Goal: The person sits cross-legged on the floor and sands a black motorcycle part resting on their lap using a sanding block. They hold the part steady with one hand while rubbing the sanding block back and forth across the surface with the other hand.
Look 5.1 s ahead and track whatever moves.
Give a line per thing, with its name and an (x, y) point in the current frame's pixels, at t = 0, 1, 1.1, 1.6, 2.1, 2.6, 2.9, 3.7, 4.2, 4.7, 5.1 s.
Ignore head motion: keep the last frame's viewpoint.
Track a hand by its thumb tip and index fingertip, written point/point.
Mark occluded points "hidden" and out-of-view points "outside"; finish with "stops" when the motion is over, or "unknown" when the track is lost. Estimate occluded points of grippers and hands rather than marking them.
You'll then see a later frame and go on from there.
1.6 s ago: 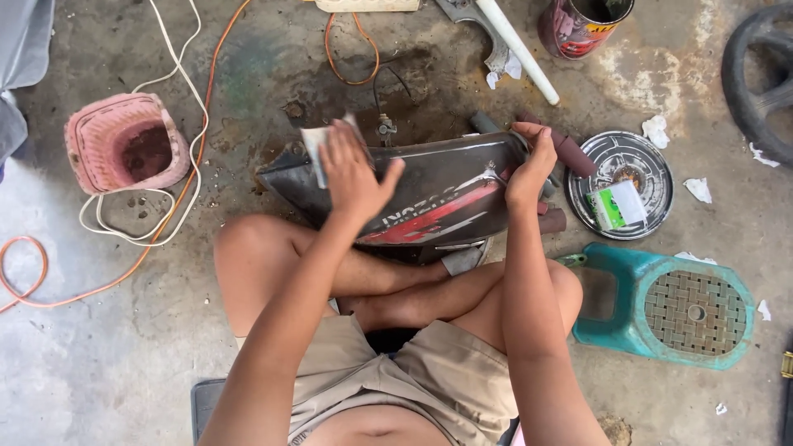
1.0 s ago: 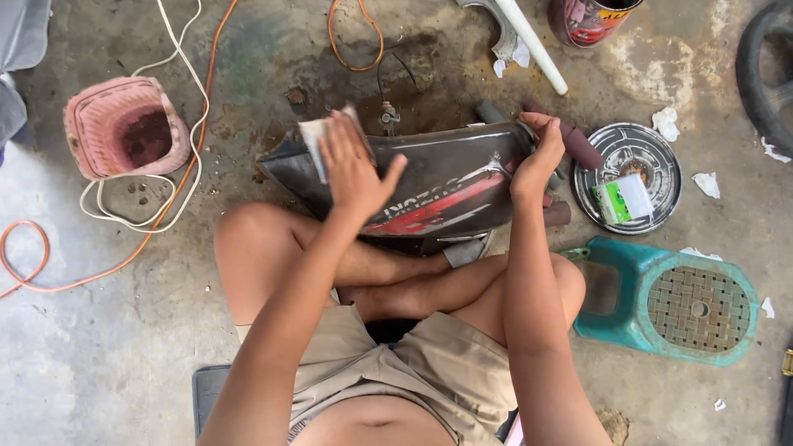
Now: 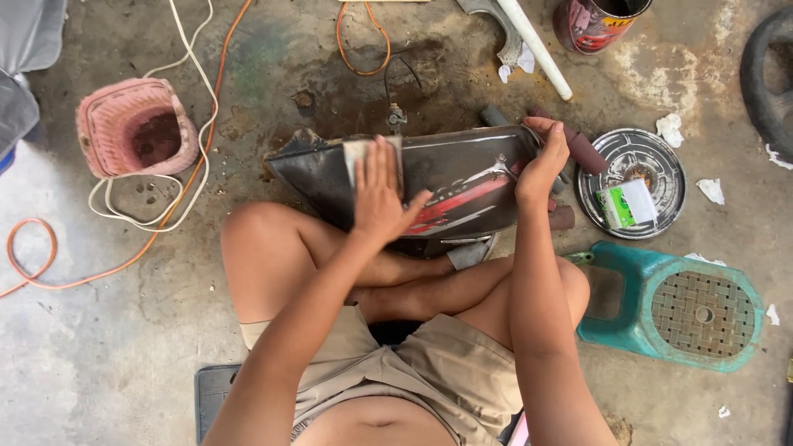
sandpaper sheet: (373, 165) (362, 151) (344, 134) (362, 143) (366, 140) (353, 138) (345, 138) (373, 155) (363, 140) (367, 150) (358, 144)
left hand: (430, 188)/(387, 145) (423, 174)/(373, 127) (410, 153)/(355, 114) (422, 174)/(377, 128) (431, 170)/(380, 124) (417, 160)/(365, 119) (409, 154)/(356, 118) (433, 192)/(389, 139) (427, 166)/(376, 125) (423, 180)/(381, 135) (416, 167)/(371, 127)

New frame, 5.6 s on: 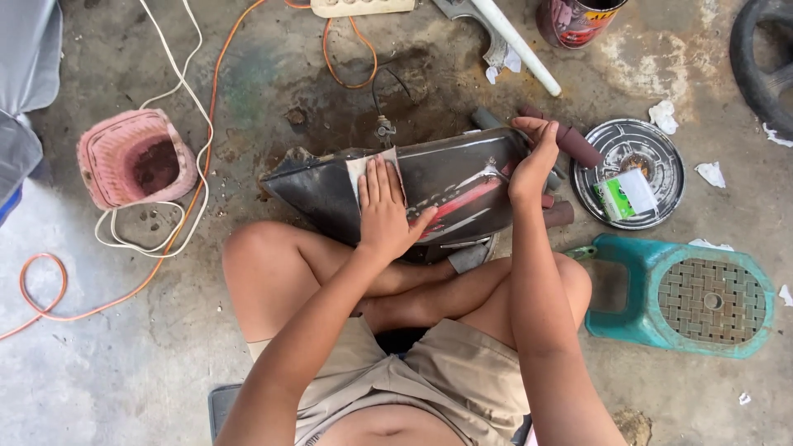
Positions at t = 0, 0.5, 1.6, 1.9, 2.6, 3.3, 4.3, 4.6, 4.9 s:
sandpaper sheet: (375, 180) (352, 165) (370, 168) (342, 162) (365, 158) (360, 159) (386, 151) (429, 144) (418, 156)
left hand: (437, 209)/(390, 164) (417, 191)/(367, 151) (409, 181)/(391, 150) (377, 168)/(368, 141) (407, 201)/(388, 151) (417, 217)/(398, 163) (421, 217)/(421, 157) (463, 202)/(463, 139) (464, 204)/(451, 142)
right hand: (556, 123)/(514, 118) (551, 128)/(511, 124) (550, 128)/(513, 123) (554, 129)/(515, 123) (550, 127)/(514, 124) (543, 128)/(510, 126) (538, 124)/(512, 125) stops

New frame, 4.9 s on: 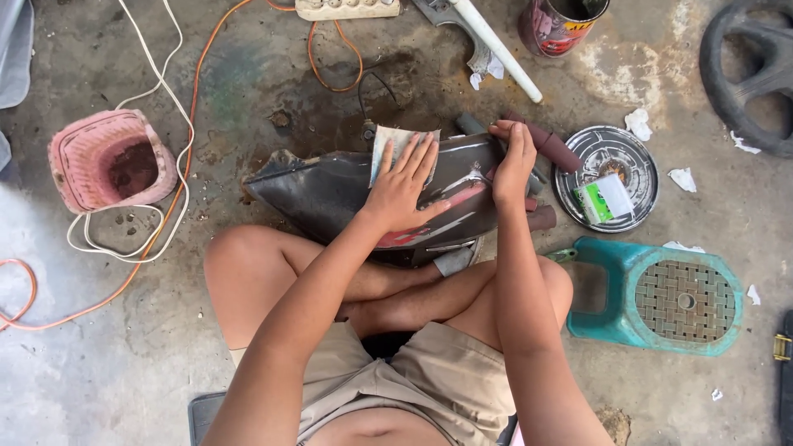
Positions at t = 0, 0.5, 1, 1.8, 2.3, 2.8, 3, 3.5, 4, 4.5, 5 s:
sandpaper sheet: (404, 156) (327, 175) (344, 171) (334, 157) (351, 170) (334, 160) (353, 171) (330, 153) (346, 160) (341, 160) (334, 154)
left hand: (450, 204)/(437, 142) (385, 204)/(355, 156) (419, 189)/(361, 152) (404, 171)/(348, 142) (422, 187)/(368, 152) (404, 175)/(352, 143) (418, 194)/(369, 156) (397, 176)/(351, 143) (415, 184)/(365, 148) (415, 188)/(363, 152) (362, 182)/(352, 154)

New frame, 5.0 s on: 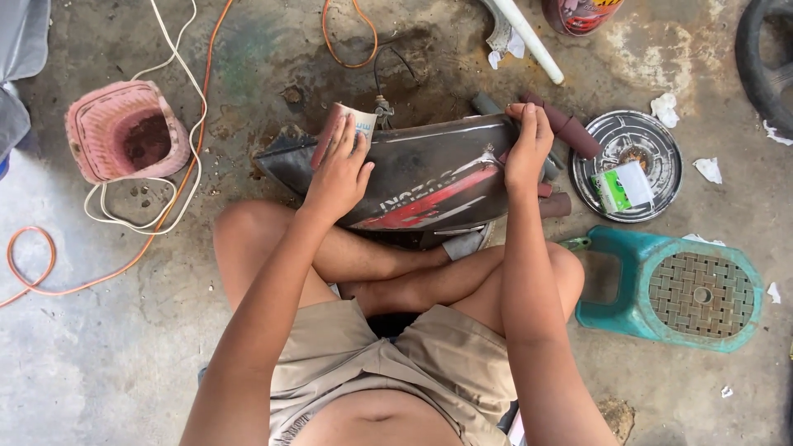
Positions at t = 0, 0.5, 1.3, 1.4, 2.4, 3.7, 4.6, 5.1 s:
sandpaper sheet: (346, 135) (348, 132) (357, 138) (363, 144) (356, 132) (358, 133) (361, 138) (351, 129)
left hand: (372, 164)/(363, 136) (402, 177)/(371, 132) (432, 182)/(376, 129) (432, 185)/(377, 133) (438, 183)/(380, 131) (428, 177)/(381, 134) (429, 172)/(381, 130) (412, 160)/(371, 121)
right hand: (531, 106)/(509, 109) (532, 107)/(511, 110) (528, 108)/(511, 110) (527, 108)/(511, 110) (523, 106)/(507, 110) (522, 109)/(509, 112) (493, 111)/(496, 113) (499, 108)/(497, 118)

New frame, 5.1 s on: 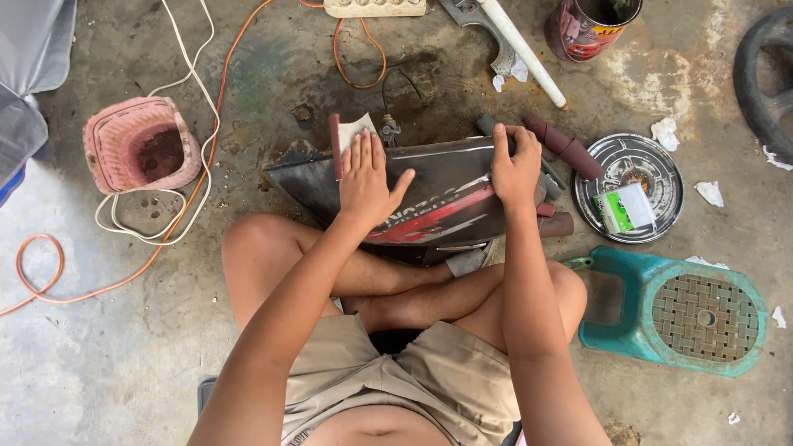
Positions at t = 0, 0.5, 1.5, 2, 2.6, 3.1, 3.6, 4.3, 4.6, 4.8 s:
sandpaper sheet: (354, 144) (360, 154) (365, 163) (362, 162) (343, 151) (369, 164) (361, 157) (351, 150) (351, 151) (359, 156)
left hand: (414, 174)/(374, 136) (393, 170)/(379, 142) (393, 173)/(384, 148) (395, 176)/(386, 150) (379, 166)/(368, 140) (398, 186)/(393, 159) (390, 181)/(383, 154) (384, 169)/(374, 143) (383, 170)/(372, 144) (389, 172)/(382, 151)

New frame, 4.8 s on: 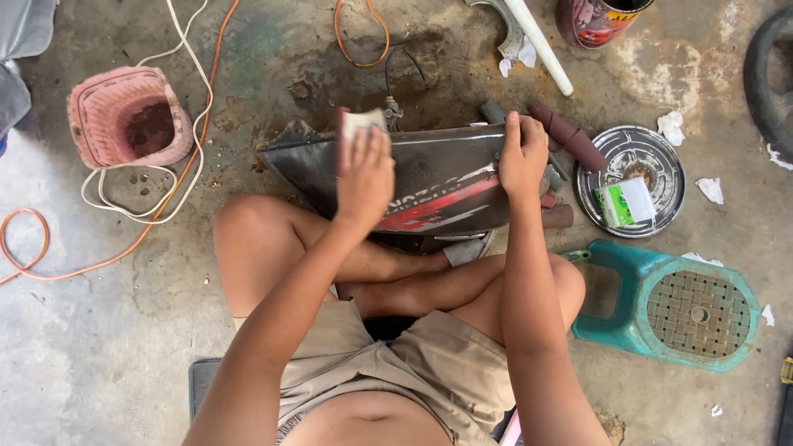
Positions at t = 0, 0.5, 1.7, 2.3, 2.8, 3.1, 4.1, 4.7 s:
sandpaper sheet: (361, 139) (377, 148) (356, 139) (370, 141) (352, 133) (354, 136) (361, 130) (355, 127)
left hand: (391, 157)/(384, 134) (404, 172)/(399, 144) (386, 159)/(377, 134) (400, 165)/(393, 139) (386, 154)/(375, 128) (392, 160)/(385, 133) (393, 148)/(381, 125) (386, 147)/(373, 121)

